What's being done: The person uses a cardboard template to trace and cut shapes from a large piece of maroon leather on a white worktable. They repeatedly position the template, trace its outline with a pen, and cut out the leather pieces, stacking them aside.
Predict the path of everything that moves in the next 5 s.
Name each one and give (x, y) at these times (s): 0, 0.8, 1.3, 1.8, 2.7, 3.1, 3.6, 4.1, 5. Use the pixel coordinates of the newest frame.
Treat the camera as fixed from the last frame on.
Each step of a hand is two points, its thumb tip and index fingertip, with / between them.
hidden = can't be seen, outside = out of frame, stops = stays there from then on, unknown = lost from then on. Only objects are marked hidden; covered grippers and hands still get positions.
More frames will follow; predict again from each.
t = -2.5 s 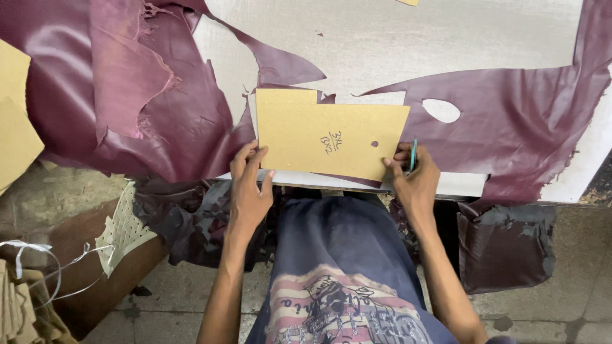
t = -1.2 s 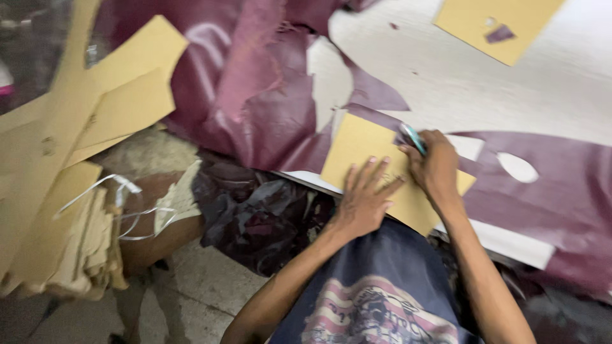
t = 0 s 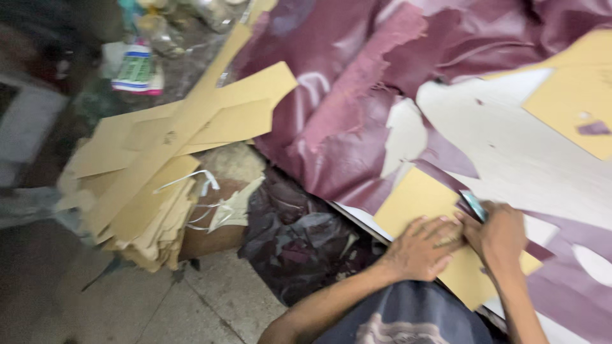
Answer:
teal cutting knife: (473, 204) (484, 200) (494, 199) (488, 193) (488, 196) (549, 295) (555, 310) (560, 313) (479, 211)
notched cardboard template: (445, 229) (439, 236) (442, 228) (440, 229) (443, 226) (450, 236) (457, 237) (462, 239) (453, 225)
left hand: (448, 260)/(462, 241) (463, 259)/(468, 236) (463, 255)/(475, 229) (463, 256)/(468, 231) (465, 254)/(473, 230) (415, 243)/(425, 212) (426, 254)/(435, 216) (419, 245)/(434, 217) (426, 240)/(435, 206)
right hand: (458, 216)/(479, 210) (491, 207)/(497, 194) (484, 201)/(489, 195) (488, 205)/(492, 196) (495, 204)/(493, 196) (535, 278)/(540, 280) (525, 288)/(544, 279) (527, 292)/(542, 284) (478, 221)/(485, 209)

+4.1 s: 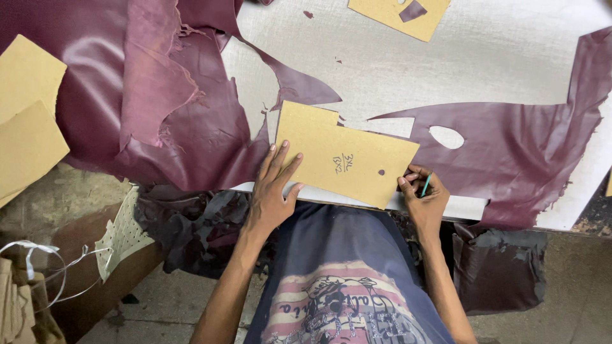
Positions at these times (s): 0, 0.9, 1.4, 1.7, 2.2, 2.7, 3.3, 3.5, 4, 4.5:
teal cutting knife: (427, 184) (336, 130) (317, 113) (314, 122) (356, 140) (396, 156) (501, 133) (532, 113) (513, 111) (470, 182)
notched cardboard template: (342, 158) (332, 153) (330, 152) (328, 157) (323, 158) (310, 163) outside outside stops
maroon leather with oval hole: (497, 153) (497, 153) (497, 153) (497, 153) (497, 153) (497, 153) (497, 153) (481, 149) (468, 154) (381, 134)
left hand: (302, 186)/(300, 154) (306, 178)/(297, 143) (303, 173)/(297, 130) (294, 166)/(301, 118) (303, 174)/(295, 117) (285, 140)/(260, 134) outside (347, 75)/(349, 73) (397, 149)/(392, 131) (294, 147)/(288, 139)
right hand: (401, 179)/(409, 167) (339, 140)/(341, 125) (314, 125)/(318, 116) (312, 134)/(311, 128) (353, 152)/(345, 123) (392, 157)/(392, 148) (502, 139)/(497, 132) (512, 109)/(528, 95) (491, 114)/(504, 108) (450, 173)/(455, 184)

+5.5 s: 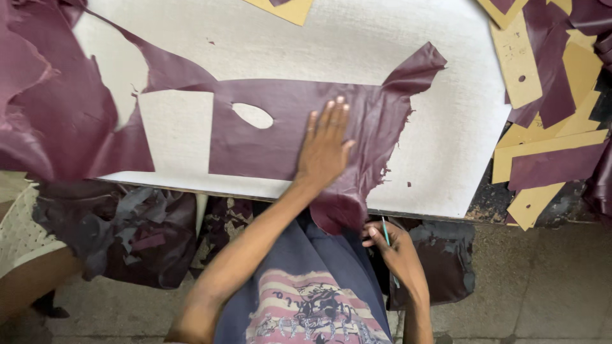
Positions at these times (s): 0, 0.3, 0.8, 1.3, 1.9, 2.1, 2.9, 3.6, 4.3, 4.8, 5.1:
teal cutting knife: (385, 231) (415, 228) (370, 174) (353, 157) (350, 147) (345, 147) (485, 223) (442, 197) (384, 155) (377, 173) (397, 182)
curved cardboard template: (285, 9) (285, 9) (285, 9) (285, 9) outside outside (465, 133) (399, 121) (318, 126) stops
maroon leather with oval hole: (306, 132) (299, 133) (308, 145) (293, 141) (293, 141) (293, 141) (280, 123) (267, 122) (234, 104) stops
tiny maroon leather scrap: (309, 5) (309, 5) (309, 5) (309, 5) (309, 5) outside (470, 191) (454, 178) (441, 167) stops
left hand: (354, 141)/(344, 105) (409, 172)/(408, 136) (269, 167)/(240, 142) (225, 55)/(211, 26) outside outside (296, 168)/(299, 151) (302, 164)/(293, 133) (217, 167)/(210, 158) (211, 163)/(207, 156) (217, 164)/(208, 152)
right hand: (372, 231)/(366, 230) (406, 221)/(391, 221) (343, 183)/(360, 175) (331, 160)/(341, 160) (325, 146)/(336, 153) (322, 147)/(330, 153) (484, 202)/(515, 203) (435, 174)/(439, 178) (358, 157)/(379, 142) (361, 171)/(366, 166) (411, 160)/(400, 149)

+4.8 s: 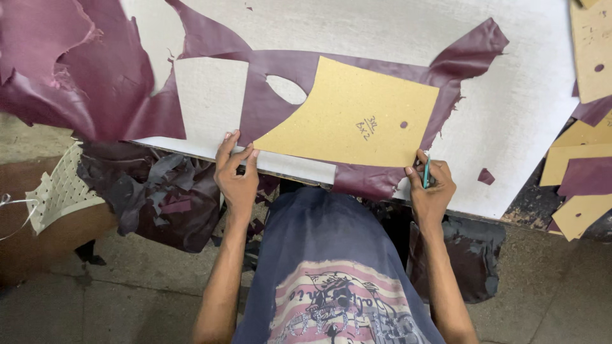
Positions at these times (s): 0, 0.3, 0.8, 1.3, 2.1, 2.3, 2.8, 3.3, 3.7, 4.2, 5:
teal cutting knife: (427, 172) (449, 183) (330, 61) (378, 87) (448, 125) (427, 196) (382, 161) (329, 120) (344, 91) (363, 53) (359, 136)
curved cardboard template: (363, 117) (365, 121) (359, 130) (361, 125) (367, 117) (365, 118) (367, 122) (400, 95) (384, 101) (371, 109) (401, 89)
narrow maroon leather trimming: hidden hidden hidden (475, 56) (475, 56) (475, 56) (450, 158) hidden hidden hidden hidden
left hand: (257, 152)/(253, 144) (264, 154)/(257, 141) (363, 163)/(352, 117) (368, 165)/(360, 108) (385, 167)/(370, 109) (381, 170)/(366, 112) (380, 168)/(365, 108) (355, 166)/(338, 133) (353, 162)/(335, 133) (351, 157)/(334, 115) (346, 138)/(349, 108)
right hand: (408, 169)/(415, 164) (468, 161)/(455, 148) (348, 78)/(333, 51) (446, 106)/(437, 82) (443, 135)/(446, 121) (427, 198)/(432, 186) (481, 208)/(483, 213) (346, 123)/(332, 116) (305, 127)/(283, 114) (356, 83)/(329, 80) (412, 60)/(406, 50)

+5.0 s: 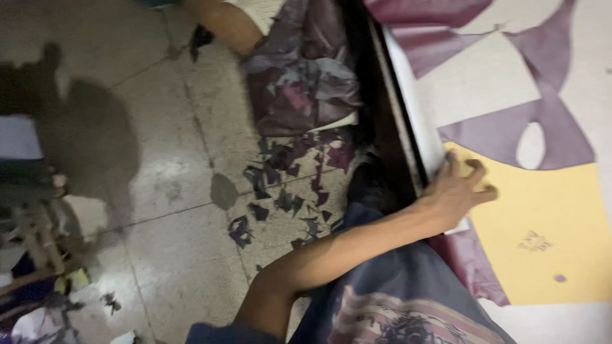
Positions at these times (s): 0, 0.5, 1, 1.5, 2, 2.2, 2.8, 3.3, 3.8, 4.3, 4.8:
teal cutting knife: (473, 214) (424, 227) (416, 158) (415, 147) (473, 296) outside (597, 335) (598, 299) (501, 330) (457, 257) (483, 265)
curved cardboard template: (535, 229) (501, 221) (513, 234) (518, 218) (499, 229) (499, 226) (498, 253) (462, 302) outside outside hidden
maroon leather with oval hole: (521, 139) (521, 139) (521, 139) (521, 139) (521, 139) (521, 139) (521, 139) (521, 139) (521, 139) (521, 139) (521, 120)
curved maroon leather panel: hidden hidden hidden hidden hidden hidden hidden (525, 241) outside outside outside
ragged maroon leather offcut: hidden hidden hidden hidden hidden (402, 248) (402, 248) (402, 248) (402, 248) (387, 227) (410, 236)
left hand: (457, 199)/(492, 189) (454, 172)/(459, 155) (448, 174)/(463, 161) (448, 170)/(480, 161) (466, 183)/(491, 164) (460, 184)/(490, 157) (456, 224)/(489, 194) (442, 228)/(492, 215) outside outside (520, 134)/(562, 93)
right hand: (576, 228)/(583, 218) (422, 237)/(428, 230) (416, 156)/(431, 147) (405, 164)/(424, 146) (405, 233)/(419, 219) (461, 311)/(476, 288) outside/(588, 332) (570, 290)/(577, 295) (480, 305)/(480, 300) (441, 246)/(459, 253) (477, 259)/(476, 264)

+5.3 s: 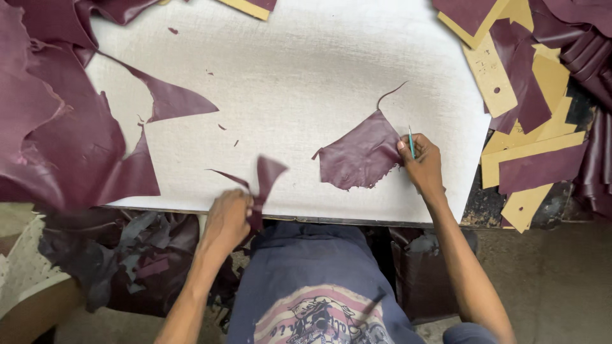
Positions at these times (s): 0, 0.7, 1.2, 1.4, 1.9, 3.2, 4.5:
teal cutting knife: (411, 144) (421, 187) (412, 178) (410, 179) (384, 120) (503, 115) (378, 183)
small rectangular cardboard template: (490, 75) (490, 75) (490, 75) (490, 75) (490, 75) (476, 83) (324, 162)
ragged maroon leather offcut: (361, 155) (363, 169) (369, 174) (368, 167) (320, 136) (336, 164) (331, 156)
left hand: (242, 215)/(247, 209) (331, 167)/(321, 157) (354, 161)/(344, 158) (354, 156)/(353, 162) (275, 117)/(281, 142) (357, 187)/(341, 153) (280, 173)/(277, 153)
right hand: (398, 142)/(398, 145) (405, 179)/(409, 185) (400, 175)/(407, 186) (399, 171)/(397, 179) (368, 124)/(381, 138) (462, 120)/(495, 117) (359, 179)/(367, 172)

